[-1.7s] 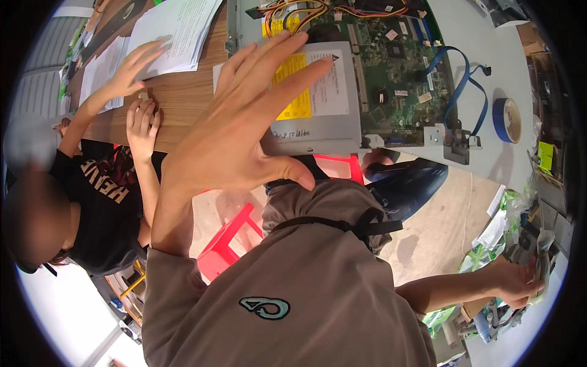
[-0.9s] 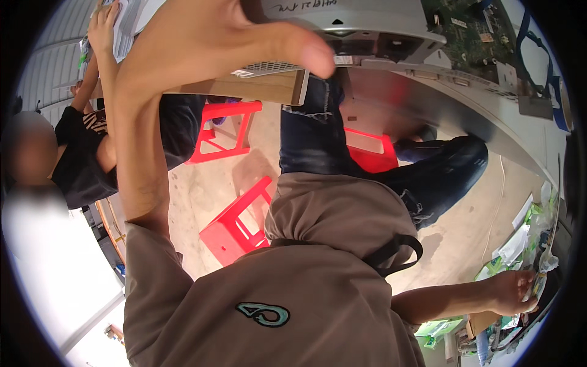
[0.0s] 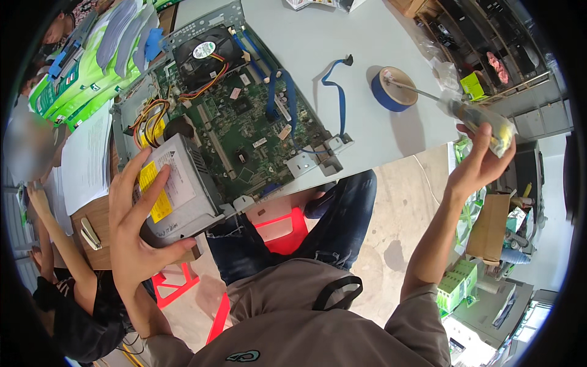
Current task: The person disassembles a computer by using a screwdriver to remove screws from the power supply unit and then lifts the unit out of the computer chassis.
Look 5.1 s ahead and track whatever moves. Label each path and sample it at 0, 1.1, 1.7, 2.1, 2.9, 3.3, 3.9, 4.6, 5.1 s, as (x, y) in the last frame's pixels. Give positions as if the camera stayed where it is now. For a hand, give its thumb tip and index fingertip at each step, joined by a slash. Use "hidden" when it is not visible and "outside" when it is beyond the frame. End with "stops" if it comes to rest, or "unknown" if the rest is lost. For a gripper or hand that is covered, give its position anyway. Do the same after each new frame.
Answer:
long screwdriver with plastic-wrapped handle: (468, 114) (478, 130) (436, 216) (415, 247) (418, 263) (420, 259) (427, 266) (429, 274) (373, 282)
left hand: (194, 246)/(162, 170) (189, 243)/(164, 172) (256, 272)/(294, 237) (260, 279)/(284, 257) (263, 288)/(255, 271) (260, 289)/(262, 272) (273, 289)/(271, 281) (272, 284)/(276, 278) (212, 281)/(243, 272)
right hand: (488, 124)/(503, 120) (507, 159)/(505, 148) (480, 227)/(475, 193) (460, 255)/(458, 223) (463, 274)/(474, 238) (459, 267)/(460, 228) (465, 275)/(467, 239) (473, 275)/(477, 237) (395, 300)/(404, 270)

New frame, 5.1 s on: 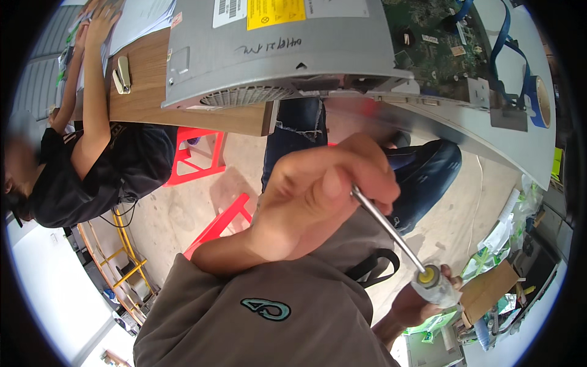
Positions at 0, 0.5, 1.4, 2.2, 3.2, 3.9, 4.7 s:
long screwdriver with plastic-wrapped handle: (424, 272) (363, 266) (362, 270) (354, 277) (354, 276) (344, 276) (361, 271)
left hand: (315, 182)/(390, 191) (304, 100)/(375, 74) (330, 115)/(400, 99) (342, 153)/(383, 150) (279, 197)/(312, 146) outside (364, 193)/(380, 197)
right hand: (434, 306)/(454, 278) (341, 303)/(389, 268) (345, 325)/(377, 272) (353, 336)/(344, 270) (329, 301)/(379, 269) (336, 299)/(372, 232) (324, 327)/(390, 267)

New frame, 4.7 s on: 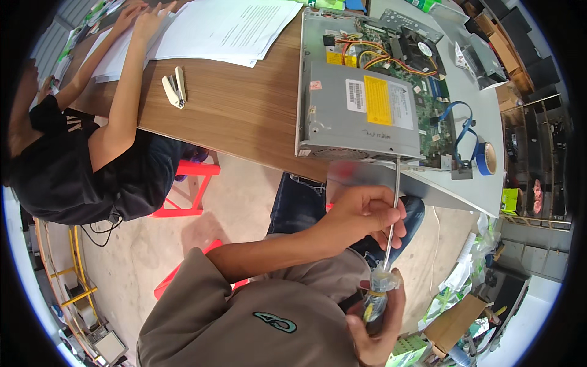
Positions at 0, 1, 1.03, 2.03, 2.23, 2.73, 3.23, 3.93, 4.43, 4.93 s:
long screwdriver with plastic-wrapped handle: (384, 271) (390, 270) (389, 270) (401, 279) (393, 283) (400, 273) (403, 267) (395, 276) (378, 272) (379, 270)
left hand: (399, 211)/(400, 217) (378, 97)/(375, 89) (379, 93)/(373, 89) (406, 215)/(407, 200) (385, 246)/(386, 238) (409, 108)/(407, 96) (383, 91)/(376, 85) (367, 85)/(382, 77) (377, 79)/(367, 85) (377, 83)/(370, 79)
right hand: (371, 312)/(399, 269) (376, 298)/(397, 266) (380, 300)/(397, 264) (411, 285)/(385, 252) (413, 286)/(382, 256) (376, 300)/(411, 271) (408, 297)/(395, 273) (404, 290)/(394, 259) (365, 288)/(391, 255) (399, 279)/(372, 248)

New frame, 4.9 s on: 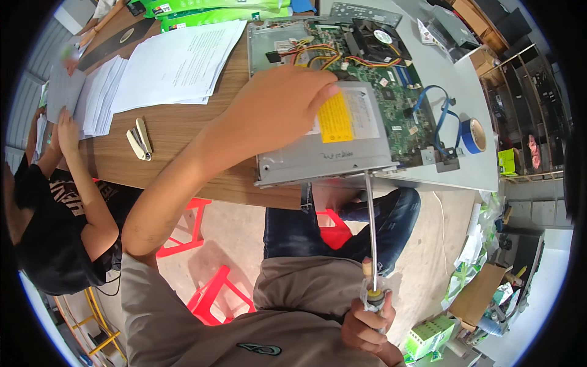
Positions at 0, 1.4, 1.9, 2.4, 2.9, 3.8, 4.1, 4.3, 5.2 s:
long screwdriver with plastic-wrapped handle: (374, 284) (367, 281) (369, 285) (364, 285) (387, 282) (503, 186) (501, 179) (503, 184) (482, 266)
left hand: (335, 92)/(329, 88) (336, 102)/(331, 80) (335, 103)/(333, 80) (331, 96)/(325, 74) (342, 88)/(327, 71) (394, 236)/(413, 230) (383, 247)/(402, 242) (388, 247)/(409, 241) (467, 175)/(473, 184)
right hand: (397, 289)/(364, 263) (381, 303)/(373, 267) (393, 294)/(359, 264) (389, 288)/(348, 271) (406, 288)/(377, 269) (506, 204)/(506, 181) (504, 196)/(501, 175) (507, 201)/(506, 179) (479, 287)/(485, 263)

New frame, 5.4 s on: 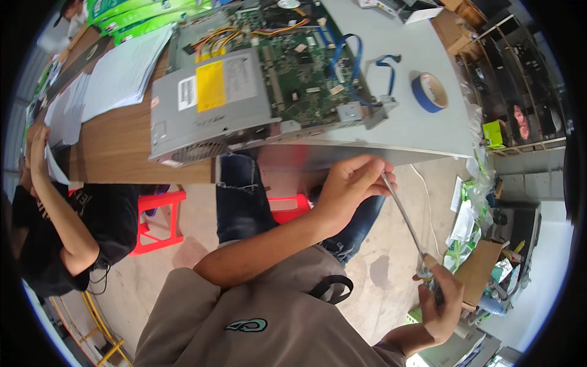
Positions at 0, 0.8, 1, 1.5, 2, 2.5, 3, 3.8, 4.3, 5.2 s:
long screwdriver with plastic-wrapped handle: (424, 261) (289, 265) (286, 264) (285, 266) (268, 262) (247, 258) (237, 260) (236, 255) (257, 261) (257, 260)
left hand: (378, 160)/(390, 171) (198, 195)/(212, 193) (186, 194)/(204, 191) (180, 200)/(200, 194) (186, 184)/(203, 182) (185, 174)/(200, 167) (185, 175)/(200, 169) (143, 91)/(165, 73) (156, 101)/(171, 80) (232, 223)/(248, 215)
right hand: (426, 289)/(429, 260) (307, 291)/(292, 266) (303, 289)/(288, 263) (301, 290)/(285, 262) (276, 289)/(268, 261) (251, 290)/(249, 255) (246, 292)/(240, 251) (238, 282)/(243, 248) (276, 275)/(254, 273) (258, 283)/(253, 271)

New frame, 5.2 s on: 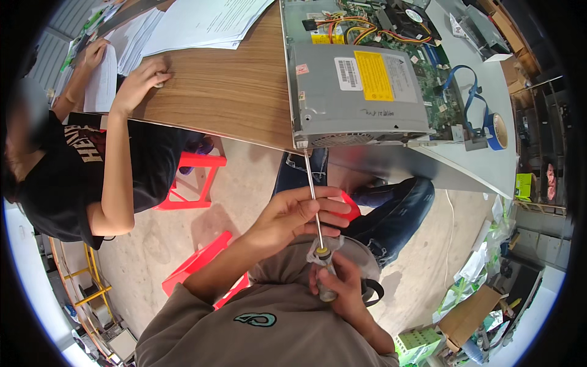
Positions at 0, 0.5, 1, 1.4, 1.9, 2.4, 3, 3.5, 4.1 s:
long screwdriver with plastic-wrapped handle: (322, 248) (323, 254) (321, 252) (323, 248) (324, 241) (319, 247) (320, 246) (320, 235) (317, 227)
left hand: (327, 205)/(338, 200) (326, 206)/(331, 196) (322, 198)/(329, 193) (323, 191)/(328, 182) (323, 190)/(329, 180) (318, 192)/(324, 181) (317, 193)/(322, 181) (288, 47)/(307, 41) (304, 53)/(315, 41)
right hand: (319, 271)/(312, 257) (333, 266)/(311, 248) (322, 271)/(315, 244) (316, 268)/(318, 239) (318, 260)/(326, 229) (312, 269)/(319, 230) (307, 284)/(318, 237) (318, 260)/(335, 227) (316, 250)/(330, 215)

